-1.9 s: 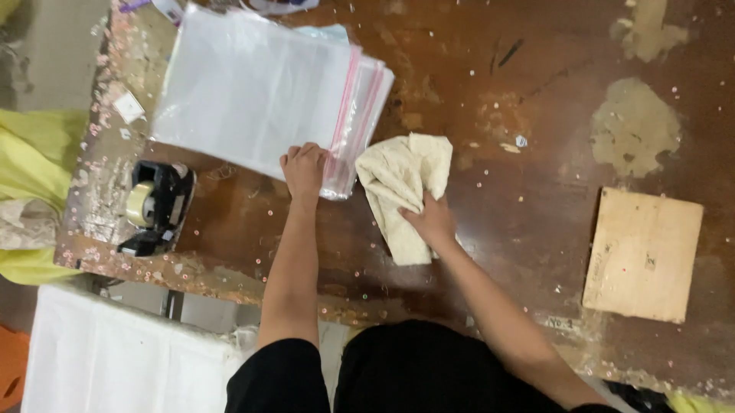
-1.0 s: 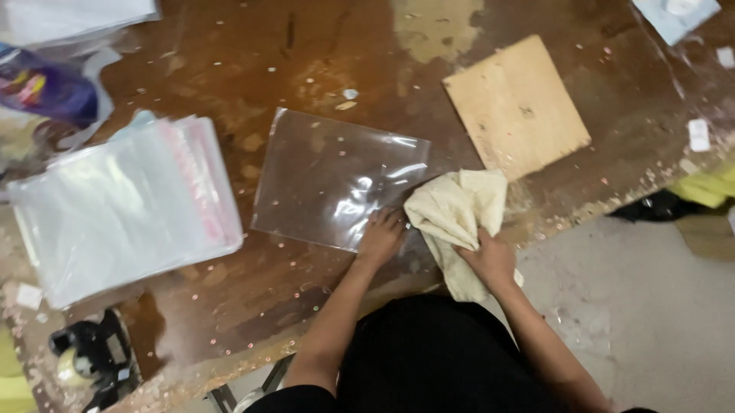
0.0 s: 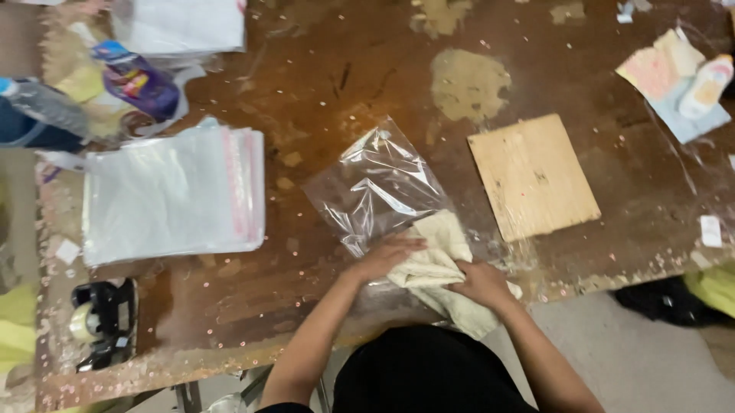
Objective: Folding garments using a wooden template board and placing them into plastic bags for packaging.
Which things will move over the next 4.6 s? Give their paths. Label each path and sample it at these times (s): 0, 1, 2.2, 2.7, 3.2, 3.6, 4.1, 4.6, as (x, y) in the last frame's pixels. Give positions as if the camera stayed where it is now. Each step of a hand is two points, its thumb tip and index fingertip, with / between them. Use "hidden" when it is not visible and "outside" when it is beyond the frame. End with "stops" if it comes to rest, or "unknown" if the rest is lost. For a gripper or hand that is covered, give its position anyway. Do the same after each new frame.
folded cream garment: (442, 266) (395, 239) (389, 212) (396, 210) (399, 212) (389, 218) (394, 219) (393, 209)
clear plastic bag: (385, 201) (366, 194) (374, 201) (379, 203) (388, 188) (379, 195) (401, 224) (399, 219)
left hand: (409, 250)/(426, 248) (425, 276)/(435, 270) (435, 244)/(424, 203) (415, 247)/(418, 242) (379, 234)/(346, 208) (366, 215)/(366, 200) (454, 290)/(456, 266) (353, 227)/(348, 226)
right hand: (447, 287)/(452, 271) (411, 263)/(418, 247) (395, 232)/(405, 237) (411, 218)/(412, 221) (395, 226)/(409, 217) (384, 234)/(401, 223) (391, 241)/(409, 223) (389, 224)/(410, 213)

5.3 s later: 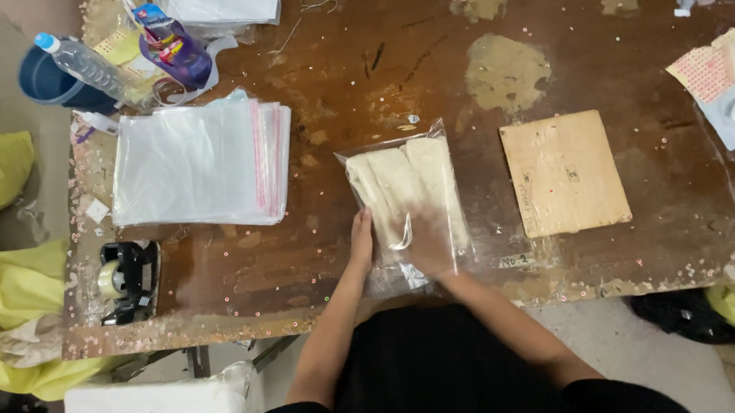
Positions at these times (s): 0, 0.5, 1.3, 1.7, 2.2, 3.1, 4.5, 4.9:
folded cream garment: (407, 195) (406, 201) (437, 180) (432, 164) (429, 168) (422, 169) (427, 179) (422, 181)
clear plastic bag: (407, 204) (408, 205) (437, 185) (434, 174) (431, 179) (423, 181) stops
left hand: (369, 202)/(364, 205) (387, 202)/(377, 200) (456, 233)/(466, 224) (458, 232)/(462, 213) (399, 248)/(395, 238) (368, 227)/(370, 231) (374, 242)/(371, 241) (368, 219)/(363, 226)
right hand: (396, 232)/(401, 213) (435, 234)/(448, 209) (447, 232)/(434, 229) (440, 224)/(432, 223) (398, 250)/(401, 246) (663, 309)/(667, 311) (483, 229)/(479, 231) (485, 221)/(482, 225)

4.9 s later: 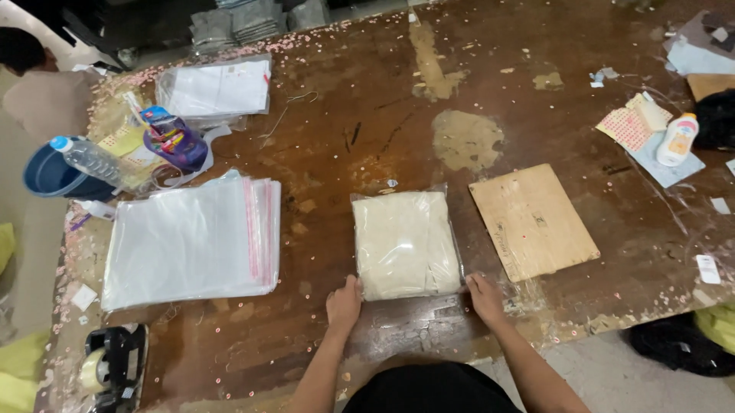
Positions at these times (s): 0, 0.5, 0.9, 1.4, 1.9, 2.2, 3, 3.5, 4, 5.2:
folded cream garment: (405, 244) (404, 248) (410, 256) (414, 260) (418, 177) (472, 9) hidden hidden hidden hidden
clear plastic bag: (405, 247) (404, 249) (410, 256) (414, 262) (418, 177) (472, 8) hidden hidden hidden hidden
left hand: (358, 285)/(354, 292) (373, 288)/(374, 288) (459, 291)/(460, 270) (447, 291)/(452, 272) (414, 269)/(417, 258) (395, 283)/(396, 275) outside outside outside outside
right hand: (468, 277)/(466, 281) (427, 310)/(434, 274) (423, 303)/(415, 299) (436, 311)/(438, 323) (409, 223)/(413, 220) (399, 195)/(401, 179) outside outside outside outside

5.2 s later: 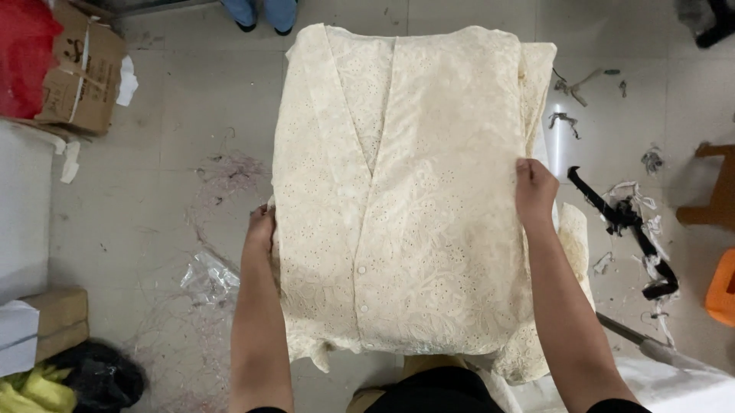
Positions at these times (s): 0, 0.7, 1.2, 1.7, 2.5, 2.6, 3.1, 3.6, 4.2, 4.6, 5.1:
cream lace blouse: (400, 195) (399, 199) (402, 195) (389, 198) outside outside outside outside outside outside outside
left hand: (275, 202)/(272, 207) (265, 205)/(258, 205) (276, 177)/(272, 176) (226, 166)/(231, 166) outside outside outside outside unknown
right hand: (521, 165)/(517, 165) (491, 150)/(508, 148) (493, 154)/(501, 150) (494, 143)/(497, 139) outside outside outside outside outside outside outside

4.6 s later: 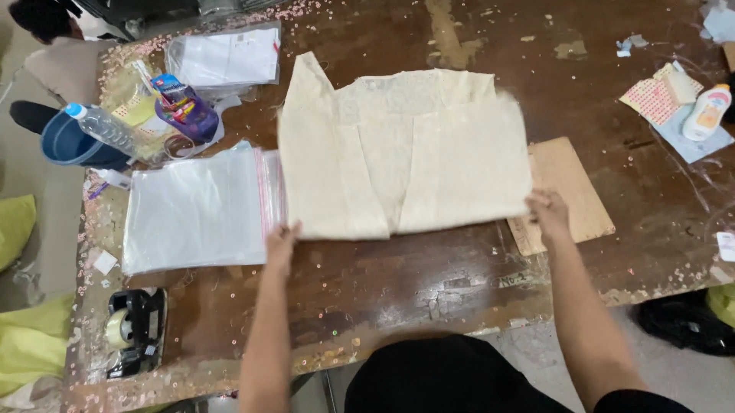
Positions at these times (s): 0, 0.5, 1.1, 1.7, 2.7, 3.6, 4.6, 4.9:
cream lace blouse: (402, 161) (408, 179) (409, 203) (410, 208) (410, 208) (410, 208) (408, 212) (420, 211)
wooden template board: (559, 193) (559, 193) (559, 193) (551, 177) hidden (386, 131) (398, 133) (398, 133)
left hand: (297, 223)/(292, 227) (307, 250)/(305, 252) (307, 306)/(307, 312) (409, 281)/(405, 258) (428, 295)/(433, 276) (355, 171)/(344, 164) (321, 319)/(321, 309) (365, 302)/(374, 292)
right hand: (527, 199)/(536, 190) (529, 225)/(534, 229) (528, 273)/(536, 275) (549, 204)/(579, 200) unknown

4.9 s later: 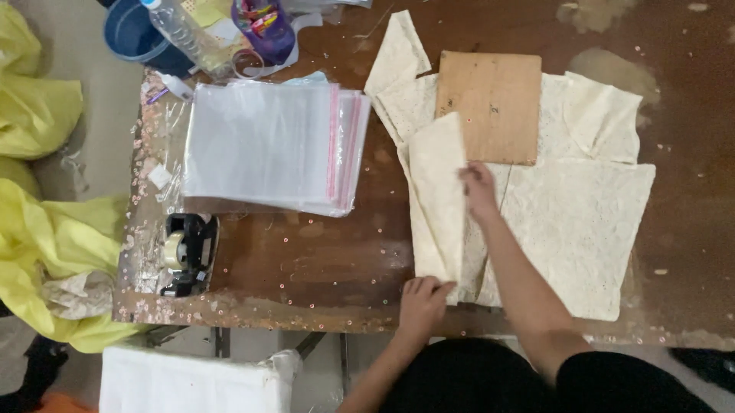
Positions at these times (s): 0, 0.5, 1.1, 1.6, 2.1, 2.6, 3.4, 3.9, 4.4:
cream lace blouse: (511, 201) (525, 203) (516, 179) (538, 192) (536, 202) (541, 196) (530, 173) (538, 200) (558, 212)
left hand: (436, 289)/(450, 282) (468, 291)/(471, 285) (467, 287)/(463, 285) (501, 307)/(506, 292) (452, 307)/(461, 294) (473, 297)/(463, 290) (484, 268)/(488, 251) (491, 280)/(494, 262) (499, 288)/(501, 268)
right hand: (457, 175)/(459, 172) (498, 164)/(509, 160) (405, 112)/(402, 108) (505, 163)/(510, 153) (501, 286)/(506, 285) (503, 269)/(503, 275) (398, 100)/(406, 104) (650, 178)/(635, 178) (687, 190)/(707, 164)

